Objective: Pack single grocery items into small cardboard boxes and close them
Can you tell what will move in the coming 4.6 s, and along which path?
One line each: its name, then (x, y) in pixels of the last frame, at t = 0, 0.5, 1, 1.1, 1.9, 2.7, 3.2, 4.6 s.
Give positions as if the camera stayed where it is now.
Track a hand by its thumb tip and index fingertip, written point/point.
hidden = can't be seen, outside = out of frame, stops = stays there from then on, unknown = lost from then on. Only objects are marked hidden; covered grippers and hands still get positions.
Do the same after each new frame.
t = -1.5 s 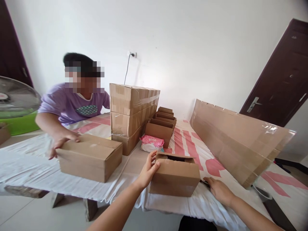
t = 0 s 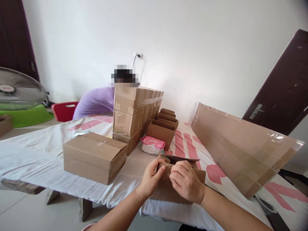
left hand: (164, 166)/(166, 162) (163, 166)/(164, 154) (162, 170)/(166, 162) stops
right hand: (172, 179)/(170, 182) (183, 158)/(185, 159) (177, 165)/(175, 160) (176, 166)/(172, 159) (173, 167)/(167, 160) (175, 165)/(169, 160) (169, 163)/(166, 163) (169, 160)/(168, 163)

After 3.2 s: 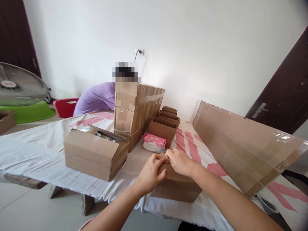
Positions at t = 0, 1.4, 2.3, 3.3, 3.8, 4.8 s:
right hand: (170, 161)/(168, 160) (171, 158)/(170, 161) (208, 182)/(211, 179) (225, 219)/(220, 217) (230, 225)/(221, 215) (225, 215)/(232, 218)

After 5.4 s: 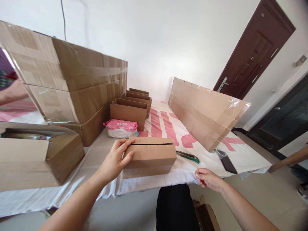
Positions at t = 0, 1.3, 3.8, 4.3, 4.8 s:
small cardboard box: (149, 157) (149, 156) (160, 162) (158, 160) (131, 142)
left hand: (132, 150)/(134, 140) (132, 150)/(134, 141) (139, 185)/(142, 144) (136, 181)/(139, 143) (116, 153)/(106, 131)
right hand: (195, 175)/(198, 178) (196, 164)/(201, 169) (146, 165)/(144, 167) (157, 160)/(155, 161) (163, 124)/(167, 113)

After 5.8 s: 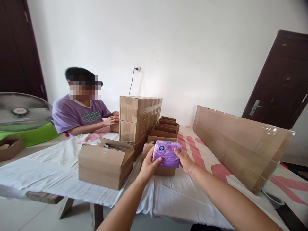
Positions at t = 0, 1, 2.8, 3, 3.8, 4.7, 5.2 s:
small cardboard box: (106, 164) (106, 164) (106, 164) (106, 164) (106, 164) (160, 182) (167, 182)
purple tissue pack: (167, 154) (157, 174) (156, 159) (156, 156) (159, 151) stops
left hand: (162, 157)/(159, 145) (149, 182)/(147, 165) (146, 173)/(146, 164) (148, 176)/(150, 168) (152, 175)/(156, 173) (145, 164)/(149, 157) (153, 166)/(158, 163)
right hand: (174, 148)/(170, 145) (167, 184)/(172, 172) (156, 177)/(154, 163) (155, 171)/(154, 158) unknown

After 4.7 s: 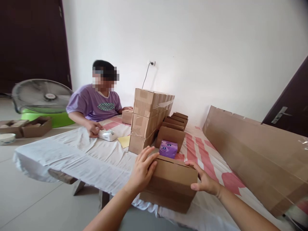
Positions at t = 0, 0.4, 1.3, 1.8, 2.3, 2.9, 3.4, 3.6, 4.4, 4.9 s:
small cardboard box: (169, 184) (176, 185) (175, 185) (175, 186) (175, 186) (175, 185) (176, 185) (175, 185) (174, 183) (172, 183)
green utility knife: (236, 207) (236, 207) (226, 196) (179, 159) (189, 160) (219, 192) (227, 201) stops
left hand: (154, 161)/(159, 154) (163, 164)/(168, 162) (160, 168)/(164, 154) (160, 168)/(163, 153) (161, 168)/(165, 155) (161, 167)/(164, 154) (162, 166)/(165, 157) (162, 166)/(165, 156) (162, 165)/(164, 156) (163, 164)/(163, 155)
right hand: (193, 187)/(186, 165) (197, 179)/(191, 172) (229, 201)/(222, 190) (185, 159)/(177, 154) (192, 160)/(180, 161) (225, 194)/(214, 184) (201, 168)/(198, 165) (183, 168)/(181, 165) (211, 180)/(210, 182) outside

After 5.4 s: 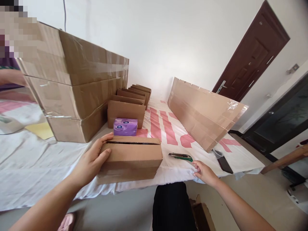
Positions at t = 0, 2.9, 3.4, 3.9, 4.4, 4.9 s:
small cardboard box: (131, 160) (134, 162) (133, 163) (138, 171) (143, 173) (148, 173)
left hand: (110, 147)/(112, 136) (108, 146)/(108, 134) (106, 153)/(108, 148) (104, 186)/(107, 179) (105, 194)/(121, 186) (123, 193)/(122, 193)

